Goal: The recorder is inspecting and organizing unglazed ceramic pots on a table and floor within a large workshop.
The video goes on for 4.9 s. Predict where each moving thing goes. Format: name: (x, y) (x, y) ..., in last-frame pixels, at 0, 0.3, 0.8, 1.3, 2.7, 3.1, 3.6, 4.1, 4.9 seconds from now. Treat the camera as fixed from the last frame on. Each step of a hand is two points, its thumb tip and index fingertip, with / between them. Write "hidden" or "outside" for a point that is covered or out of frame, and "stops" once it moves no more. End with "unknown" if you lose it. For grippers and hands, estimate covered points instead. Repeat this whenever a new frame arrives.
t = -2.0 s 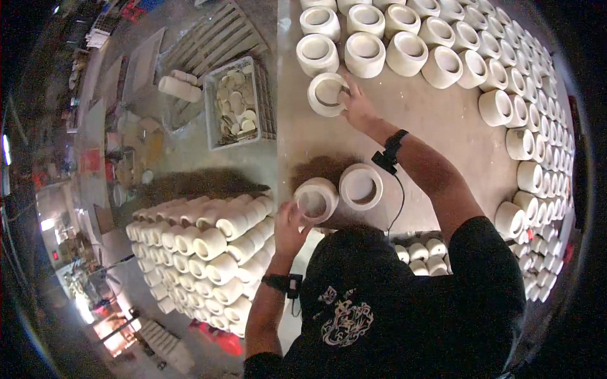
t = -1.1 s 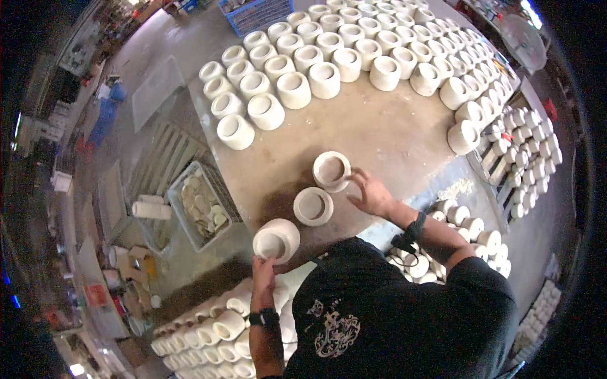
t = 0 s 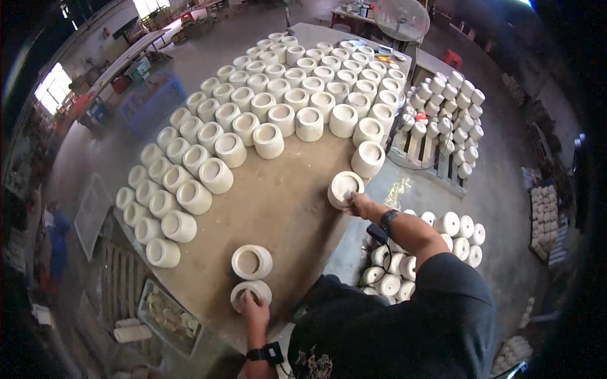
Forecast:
white ceramic pot: (345, 189) (339, 187) (341, 190) (342, 188) (319, 206) (319, 206) (319, 206) (322, 213) (330, 213)
white ceramic pot: (368, 158) (368, 158) (367, 159) (359, 158) (339, 174) (339, 174) (339, 174) (338, 177) (340, 180)
white ceramic pot: (309, 124) (309, 124) (309, 124) (309, 124) (308, 135) (259, 176) (265, 264) (265, 285) (253, 361)
left hand: (263, 299)/(247, 289) (265, 301)/(246, 289) (264, 299)/(247, 286) (265, 291)/(249, 278) (276, 348)/(260, 348) (252, 332)/(235, 327) (283, 279)/(255, 257) (274, 308)/(257, 309) (268, 361)/(263, 371)
right hand: (349, 196)/(346, 200) (344, 187)/(342, 196) (361, 164)/(365, 158) (349, 179)/(350, 170) (314, 136)/(316, 134) (285, 172)/(281, 172) (283, 262)/(276, 261) (329, 201)/(327, 173) (337, 195)/(335, 194)

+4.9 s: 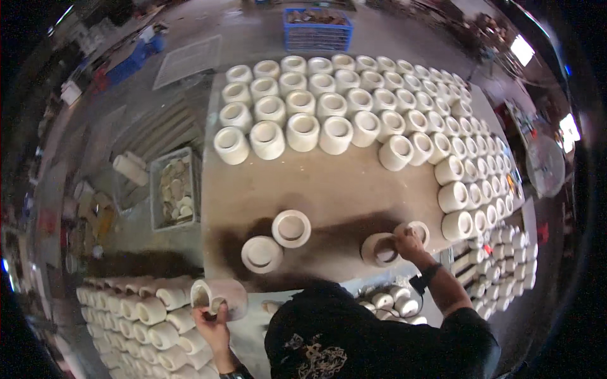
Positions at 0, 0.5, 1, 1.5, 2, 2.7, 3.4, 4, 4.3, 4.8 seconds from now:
white ceramic pot: (380, 250) (339, 267) (230, 278) (164, 352) outside outside outside outside outside hidden
white ceramic pot: (412, 236) (363, 224) (192, 258) (134, 356) outside outside outside outside hidden hidden
white ceramic pot: (219, 299) (213, 331) (203, 359) outside outside outside outside outside outside hidden
left hand: (224, 306)/(210, 309) (224, 332)/(214, 338) (213, 350)/(209, 358) outside outside outside outside outside outside unknown
right hand: (398, 244)/(397, 240) (358, 251)/(345, 236) (220, 256)/(207, 248) (148, 340)/(142, 339) (159, 378)/outside outside outside outside outside unknown

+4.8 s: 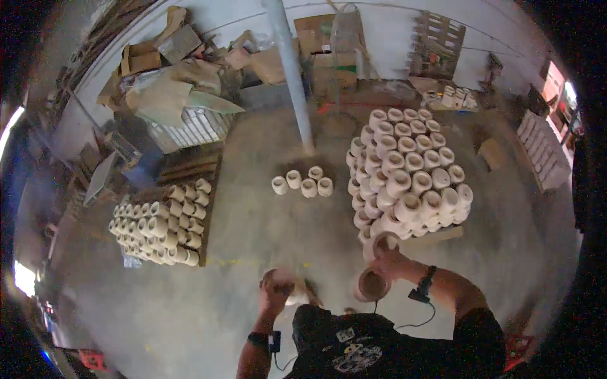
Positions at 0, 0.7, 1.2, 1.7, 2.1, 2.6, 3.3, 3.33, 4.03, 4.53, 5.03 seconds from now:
white ceramic pot: (370, 284) (336, 190) (336, 197) (334, 198) (327, 183) (331, 203) hidden hidden hidden hidden hidden
white ceramic pot: (382, 248) (333, 162) (328, 176) (322, 182) (314, 175) (314, 175) hidden hidden hidden hidden hidden
white ceramic pot: (283, 286) (291, 193) (303, 191) (312, 199) (308, 193) (308, 193) hidden hidden hidden hidden hidden
left hand: (292, 287)/(283, 276) (303, 199)/(295, 188) (314, 198)/(310, 193) (325, 212)/(323, 206) (321, 205)/(318, 202) (313, 250)/(313, 255) (350, 279)/(350, 282) (350, 279)/(351, 283) (371, 296)/(371, 292) (390, 316)/(389, 308) outside
right hand: (377, 269)/(376, 265) (338, 180)/(336, 179) (331, 189)/(327, 185) (336, 194)/(333, 195) (329, 184)/(327, 184) (347, 193)/(350, 192) (268, 219)/(270, 216) (265, 222)/(267, 219) (258, 333)/(251, 327) outside/(288, 378) outside

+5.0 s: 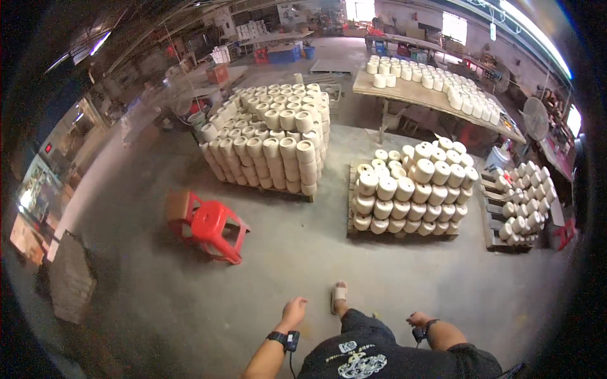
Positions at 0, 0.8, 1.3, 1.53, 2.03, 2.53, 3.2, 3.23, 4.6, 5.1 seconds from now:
white ceramic pot: (391, 81) (391, 81) (391, 81) (391, 81) (391, 81) (391, 81) (391, 81) (391, 81) (387, 93) (387, 93)
left hand: (304, 304)/(304, 301) (296, 211)/(296, 211) (326, 146)/(328, 145) (326, 134)/(327, 136) (336, 108)/(339, 111) (350, 92)/(350, 94) (380, 94)/(379, 90) (382, 94)/(382, 90) (380, 104)/(379, 96) (382, 103)/(380, 95)
right hand: (404, 320)/(407, 323) (384, 235)/(388, 239) (387, 221)/(387, 226) (384, 191)/(388, 197) (379, 149)/(381, 154) (387, 127)/(388, 132) (419, 121)/(424, 123) (423, 120)/(428, 121) (428, 87)/(421, 88) (429, 86)/(421, 86)

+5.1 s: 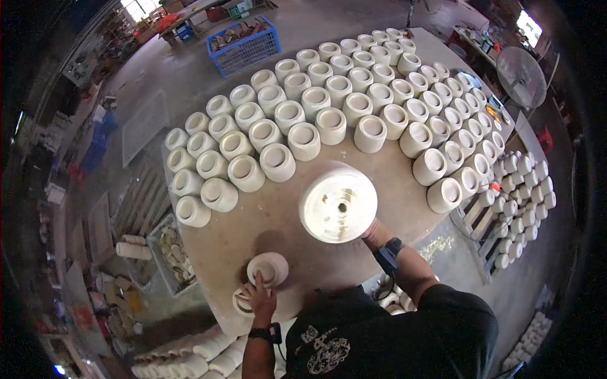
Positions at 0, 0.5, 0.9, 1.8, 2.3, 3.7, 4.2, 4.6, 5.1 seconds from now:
white ceramic pot: (267, 270) (269, 268) (260, 271) (236, 289) (239, 281) stops
white ceramic pot: (246, 301) (246, 299) (245, 304) (236, 318) (235, 312) stops
white ceramic pot: (338, 202) (310, 227) (294, 257) (282, 265) stops
white ceramic pot: (370, 134) (370, 134) (370, 134) (368, 129) (355, 180) (287, 305) (268, 291) (269, 298) (269, 298)
white ceramic pot: (444, 195) (444, 195) (444, 195) (444, 195) (444, 195) (444, 195) (447, 196) (444, 192) (428, 212)
left hand: (274, 292)/(256, 273) (274, 285)/(252, 277) (257, 282)/(245, 282) (231, 308)/(221, 301) (240, 291)/(226, 283) (287, 301)/(283, 292) (267, 302)/(259, 298) (308, 287)/(297, 279) (381, 232)/(377, 220)
right hand: (358, 188)/(331, 193) (319, 240)/(320, 223) (309, 275)/(306, 259) (359, 145)/(369, 132) (375, 188)/(369, 186) (315, 310)/(295, 299) (425, 212)/(436, 196) (427, 204)/(448, 183) (435, 195)/(411, 198)

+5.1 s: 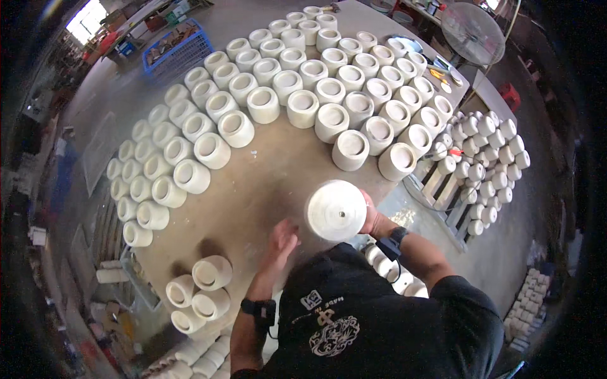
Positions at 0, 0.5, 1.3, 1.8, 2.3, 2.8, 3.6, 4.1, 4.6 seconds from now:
white ceramic pot: (336, 210) (294, 235) (263, 232) (244, 249) (235, 257) stops
white ceramic pot: (350, 150) (350, 150) (350, 150) (362, 148) (319, 188) (277, 234) (269, 240) (305, 229) (321, 228)
left hand: (290, 236)/(289, 221) (260, 225)/(282, 220) (264, 238)/(254, 227) (261, 257)/(258, 244) (274, 260)/(250, 246) (298, 259)/(249, 227) (277, 256)/(251, 230) (292, 250)/(280, 235) (314, 239)/(298, 219)
right hand: (354, 186)/(328, 192) (298, 202)/(282, 219) (309, 190)/(314, 177) (356, 150)/(364, 125) (327, 170)/(320, 170) (293, 198)/(275, 213) (291, 213)/(275, 239) (317, 208)/(308, 219) (322, 239)/(318, 207)

